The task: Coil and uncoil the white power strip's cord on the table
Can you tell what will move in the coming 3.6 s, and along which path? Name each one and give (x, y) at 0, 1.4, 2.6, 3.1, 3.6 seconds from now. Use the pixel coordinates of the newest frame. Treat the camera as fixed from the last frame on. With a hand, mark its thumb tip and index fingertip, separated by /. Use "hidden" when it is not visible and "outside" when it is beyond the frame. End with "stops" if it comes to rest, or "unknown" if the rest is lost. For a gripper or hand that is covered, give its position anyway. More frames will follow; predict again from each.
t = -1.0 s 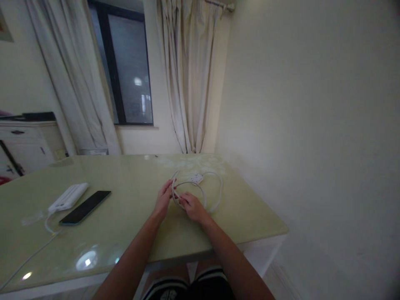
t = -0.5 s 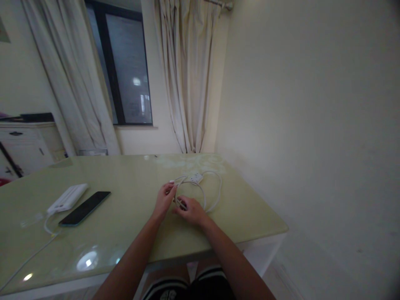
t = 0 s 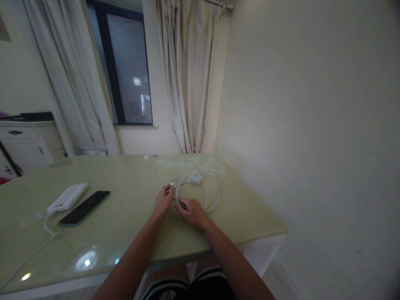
white power strip with cord: (197, 178) (196, 178) (291, 93) (278, 89) (256, 82)
right hand: (175, 206)/(178, 209) (194, 183)/(192, 193) (293, 93)/(290, 98) unknown

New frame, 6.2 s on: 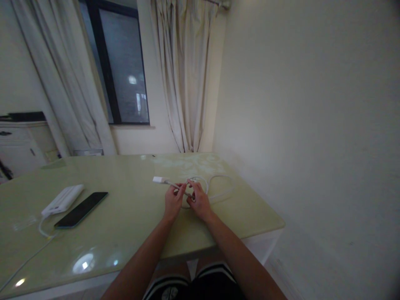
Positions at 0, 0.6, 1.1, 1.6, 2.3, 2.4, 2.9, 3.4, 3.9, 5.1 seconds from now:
white power strip with cord: (159, 179) (157, 171) (150, 186) (161, 213) (147, 212) (148, 210) (152, 207) (155, 205) (153, 209) (198, 199)
left hand: (186, 184)/(185, 186) (186, 185)/(188, 185) (184, 183)/(185, 184) (175, 181)/(180, 183) (167, 179)/(174, 182) (169, 180)/(175, 182) (180, 182)/(183, 182) (177, 181)/(186, 180) (187, 187)/(186, 181) unknown
right hand: (190, 198)/(187, 180) (191, 189)/(189, 185) (193, 187)/(193, 186) (189, 190)/(189, 191) (189, 195)/(185, 184) (190, 194)/(186, 184) (190, 189)/(192, 181) (197, 184)/(198, 188) (198, 184)/(198, 186) (222, 178)/(217, 182)

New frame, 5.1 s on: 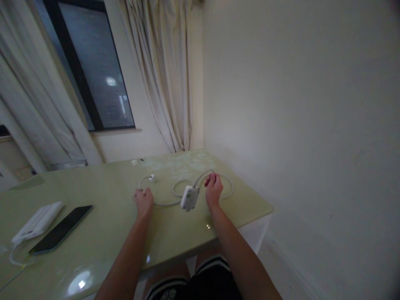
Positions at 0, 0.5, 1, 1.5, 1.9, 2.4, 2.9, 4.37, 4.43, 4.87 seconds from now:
white power strip with cord: (190, 197) (181, 216) (163, 207) (152, 215) (137, 221) (146, 214) (149, 214) (157, 203) (156, 200) (123, 192)
right hand: (212, 174)/(207, 178) (195, 177)/(193, 173) (183, 184)/(184, 185) (180, 181)/(178, 176) (174, 175)/(172, 171) (173, 186)/(168, 188) (183, 176)/(173, 185) (169, 189)/(163, 192) (165, 195)/(162, 193) (194, 175)/(194, 165)

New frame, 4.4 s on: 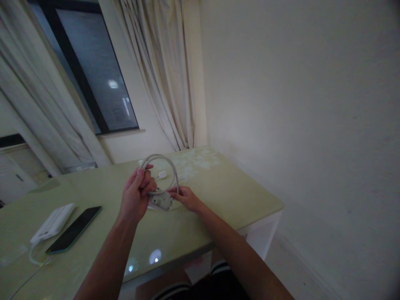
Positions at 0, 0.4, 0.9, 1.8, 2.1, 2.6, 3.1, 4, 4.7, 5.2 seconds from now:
white power strip with cord: (161, 200) (128, 193) (124, 204) (139, 204) (151, 204) (122, 199) (114, 204) (134, 213) (106, 220) (113, 218)
left hand: (146, 169)/(153, 166) (76, 163)/(95, 158) (95, 177)/(103, 172) (130, 168)/(134, 167) (137, 164)/(144, 165) (86, 170)/(92, 169) (88, 174)/(91, 172) (156, 180)/(156, 187) (76, 186)/(73, 189) (132, 172)/(131, 183)
right hand: (170, 194)/(168, 192) (199, 173)/(198, 163) (204, 159)/(204, 157) (198, 165)/(194, 163) (178, 187)/(175, 184) (204, 173)/(201, 175) (210, 151)/(205, 152) (151, 192)/(161, 186) (181, 167)/(186, 169) (172, 191)/(181, 189)

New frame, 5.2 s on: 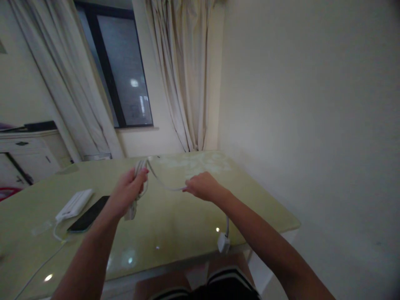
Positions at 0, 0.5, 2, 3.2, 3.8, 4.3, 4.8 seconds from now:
white power strip with cord: (131, 210) (147, 218) (208, 172) stops
left hand: (151, 169)/(147, 179) (165, 180)/(163, 188) (184, 191)/(184, 194) (187, 191)/(189, 188) stops
right hand: (184, 192)/(192, 191) (186, 186)/(186, 183) (231, 175)/(231, 174) (189, 187)/(188, 190) (188, 188)/(187, 191) (188, 188)/(187, 192) (217, 184)/(221, 179)

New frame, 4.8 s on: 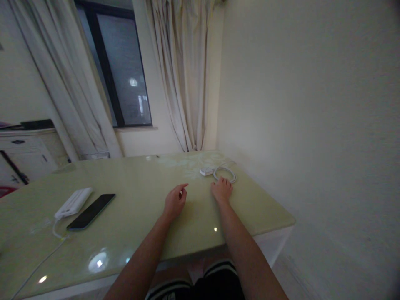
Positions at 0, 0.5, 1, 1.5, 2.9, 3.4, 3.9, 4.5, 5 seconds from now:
white power strip with cord: (206, 172) (206, 171) (209, 169) (208, 169) (207, 171) (185, 176) (173, 182) (169, 187) (167, 188)
left hand: (185, 190)/(188, 185) (186, 191)/(188, 187) (186, 192)/(189, 190) (184, 192)/(187, 189) (177, 185)/(175, 181) (177, 183)/(177, 181) (179, 187)/(181, 184) (181, 191)/(188, 187) (182, 190)/(185, 182)
right hand: (215, 183)/(219, 178) (215, 184)/(215, 182) (195, 193)/(196, 192) (194, 192)/(194, 193) (206, 189)/(208, 180) (202, 180)/(202, 177) (192, 186)/(193, 181) (197, 177)/(197, 178) (197, 178)/(198, 181)

